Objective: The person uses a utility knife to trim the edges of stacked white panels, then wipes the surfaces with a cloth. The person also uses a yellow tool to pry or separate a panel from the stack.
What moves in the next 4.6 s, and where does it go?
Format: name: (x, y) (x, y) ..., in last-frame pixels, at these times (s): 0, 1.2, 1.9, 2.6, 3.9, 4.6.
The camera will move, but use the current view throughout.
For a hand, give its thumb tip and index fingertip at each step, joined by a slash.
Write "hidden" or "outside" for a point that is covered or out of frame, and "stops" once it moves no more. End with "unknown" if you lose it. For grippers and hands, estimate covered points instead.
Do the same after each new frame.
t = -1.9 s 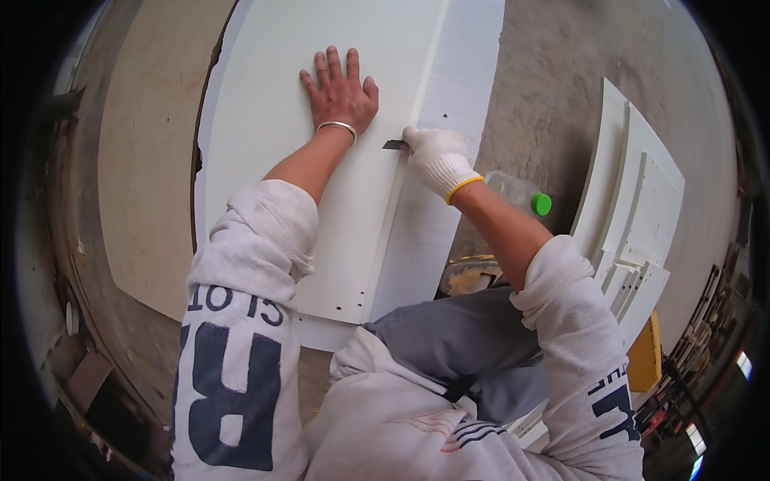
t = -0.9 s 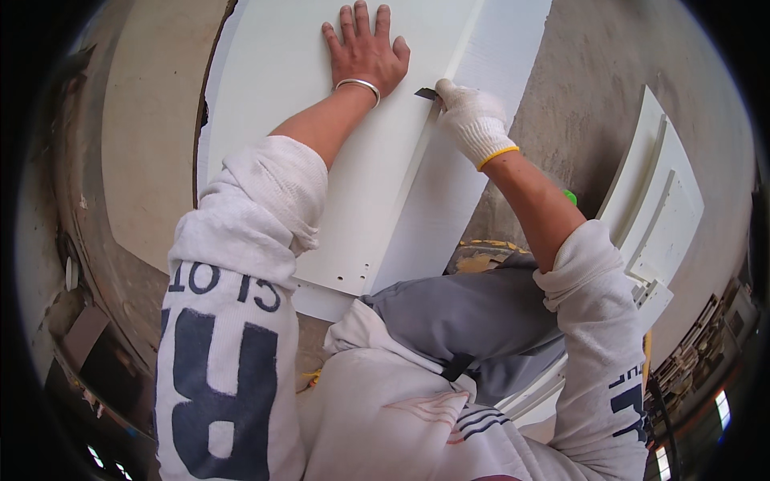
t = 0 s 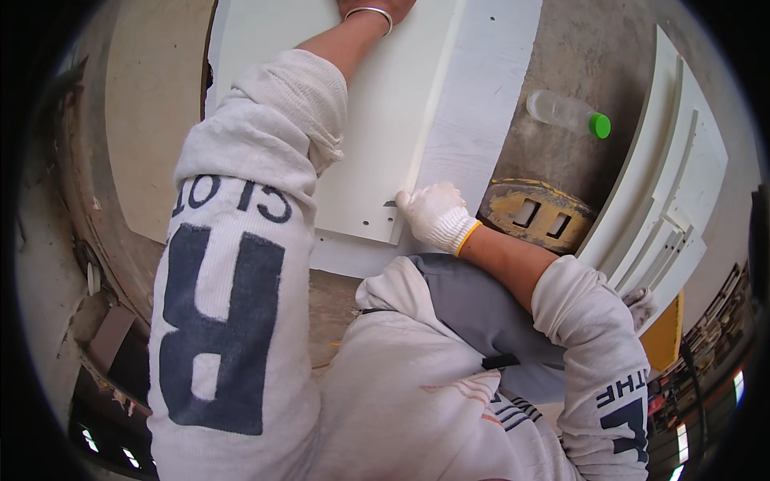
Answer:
dark utility knife blade: (392, 203) (425, 225) (401, 226) (466, 114) (504, 12) outside
right hand: (421, 215)/(414, 205) (435, 226)/(434, 220) (419, 223)/(416, 221) (482, 110)/(472, 102) (520, 6)/outside outside

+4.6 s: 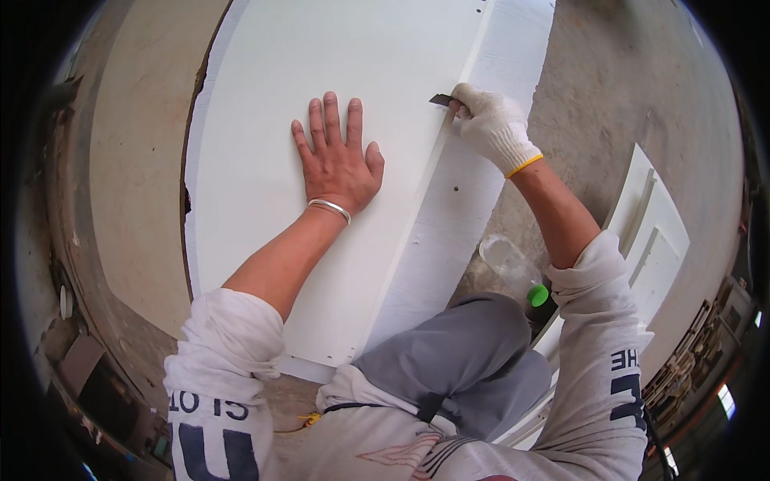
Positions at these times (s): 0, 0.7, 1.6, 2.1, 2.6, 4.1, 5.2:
dark utility knife blade: (443, 100) (436, 104) (557, 134) (534, 135) (519, 103) (501, 4) (480, 4)
right hand: (465, 101)/(458, 100) (459, 108)/(458, 104) (547, 140)/(542, 144) (527, 148)/(521, 137) (498, 122)/(499, 107) (506, 10)/(498, 14) (495, 6)/(489, 6)

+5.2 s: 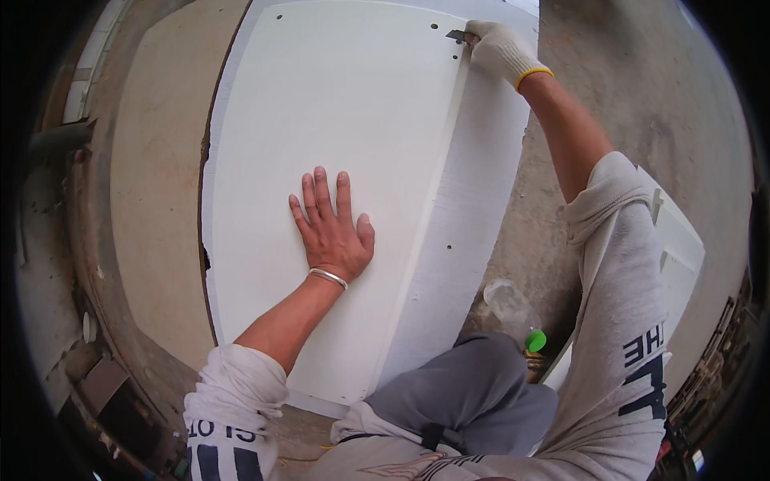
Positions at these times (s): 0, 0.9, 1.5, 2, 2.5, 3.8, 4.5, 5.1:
dark utility knife blade: (458, 36) (446, 71) (441, 101) (454, 62) (424, 159) (440, 132) (437, 144) (396, 285)
right hand: (473, 37)/(469, 36) (466, 75)/(461, 70) (464, 107)/(458, 102) (468, 66)/(466, 64) (443, 168)/(445, 164) (457, 150)/(452, 140) (454, 160)/(452, 152) (420, 293)/(417, 281)

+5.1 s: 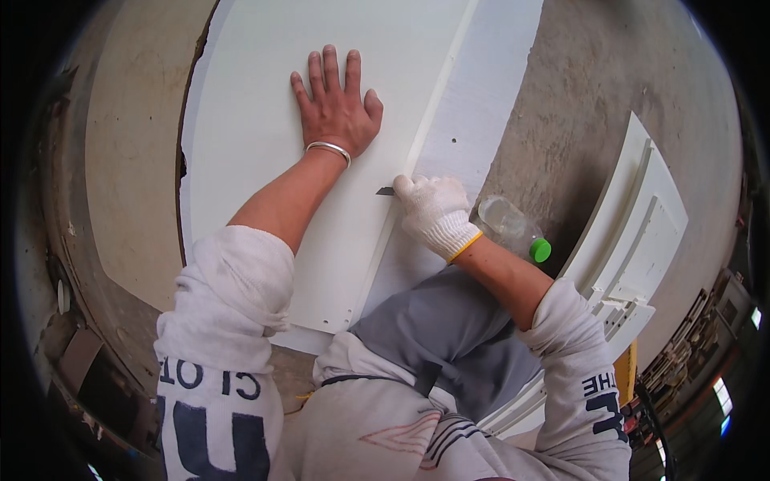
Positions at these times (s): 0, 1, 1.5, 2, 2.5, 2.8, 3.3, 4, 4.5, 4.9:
dark utility knife blade: (387, 191) (409, 127) (374, 223) (409, 136) (362, 248) (352, 309) (543, 297) (587, 380) (588, 370) (589, 370)
white drilled panel with label: (326, 119) (326, 119) (326, 119) (326, 119) (326, 119) (326, 119) (321, 123) (303, 138) (307, 142) (313, 116)
right hand: (414, 200)/(410, 188) (430, 142)/(427, 135) (401, 237)/(396, 224) (423, 149)/(424, 143) (389, 262)/(384, 250) (382, 311)/(376, 303) (556, 307)/(548, 299) (586, 387)/(584, 375) (582, 376)/(581, 367) (585, 370)/(584, 363)

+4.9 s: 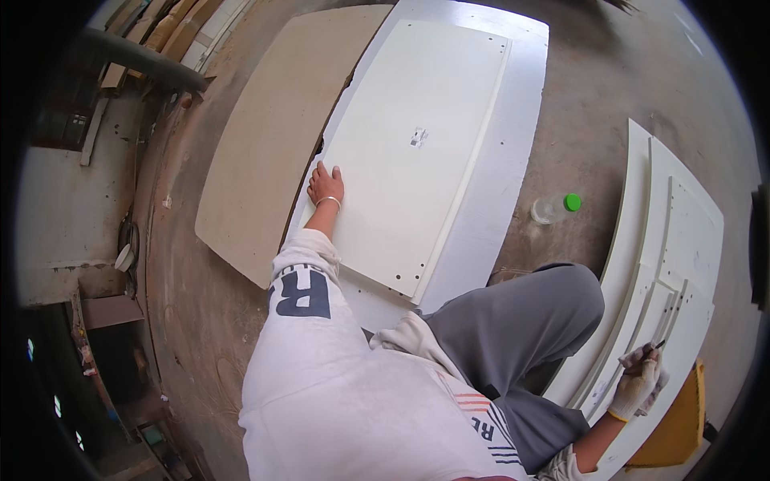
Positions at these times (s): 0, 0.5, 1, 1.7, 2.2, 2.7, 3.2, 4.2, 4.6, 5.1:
dark utility knife blade: (657, 348) (643, 341) (649, 369) (627, 385) (631, 378) (643, 374) (657, 331) outside outside outside
pinkish-gray cloth: (653, 382) (653, 382) (653, 382) (653, 382) (641, 371) (642, 373) (630, 343) (640, 371) stops
white drilled panel with label: (414, 139) (408, 140) (410, 139) (483, 131) (522, 144) (575, 210) (575, 210) hidden hidden hidden
white drilled panel with label: (680, 355) (680, 355) (680, 355) (680, 355) (680, 355) (680, 355) (680, 355) (625, 442) (625, 452) (623, 445)
left hand: (331, 169)/(313, 162) (332, 174)/(316, 166) (339, 165)/(321, 159) (424, 188)/(419, 158) (416, 186)/(414, 154) (446, 202)/(434, 188) (659, 303)/(660, 300) (648, 397)/(657, 403) (647, 404)/(656, 403) (572, 471)/(572, 478)
right hand: (653, 349)/(650, 342) (644, 347)/(639, 342) (646, 375)/(643, 368) (624, 395)/(627, 384) (630, 378)/(634, 379) (638, 378)/(639, 375) (649, 340)/(648, 335) outside outside outside

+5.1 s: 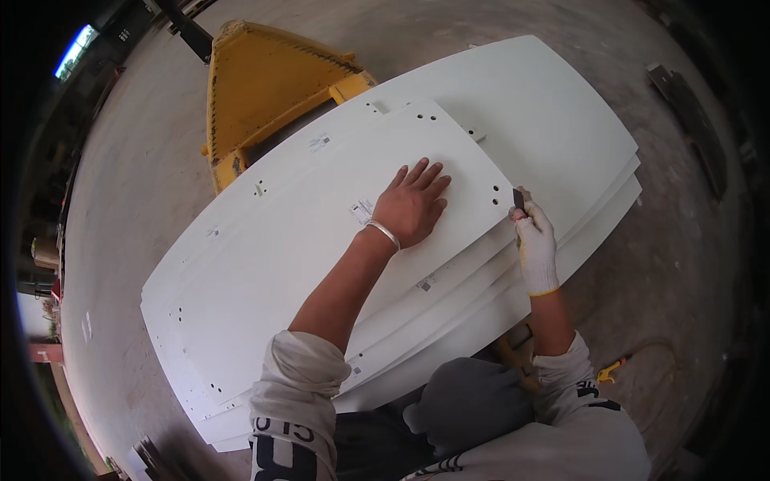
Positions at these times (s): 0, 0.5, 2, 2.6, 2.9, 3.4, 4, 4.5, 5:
dark utility knife blade: (519, 200) (529, 255) (521, 209) (519, 200) (517, 200) (516, 200) (417, 265) (492, 213) (500, 201)
left hand: (432, 203)/(438, 176) (477, 171)/(478, 148) (395, 326)/(415, 293) (353, 332)/(374, 292) (353, 338)/(371, 297) (355, 337)/(374, 293) (361, 333)/(377, 288) (291, 390)/(281, 364) (238, 414)/(223, 405)
right hand: (515, 215)/(510, 206) (528, 268)/(523, 251) (541, 216)/(539, 216) (533, 207)/(530, 211) (532, 205)/(529, 207) (524, 206)/(528, 209) (426, 273)/(433, 269) (497, 219)/(503, 220) (504, 208)/(510, 210)

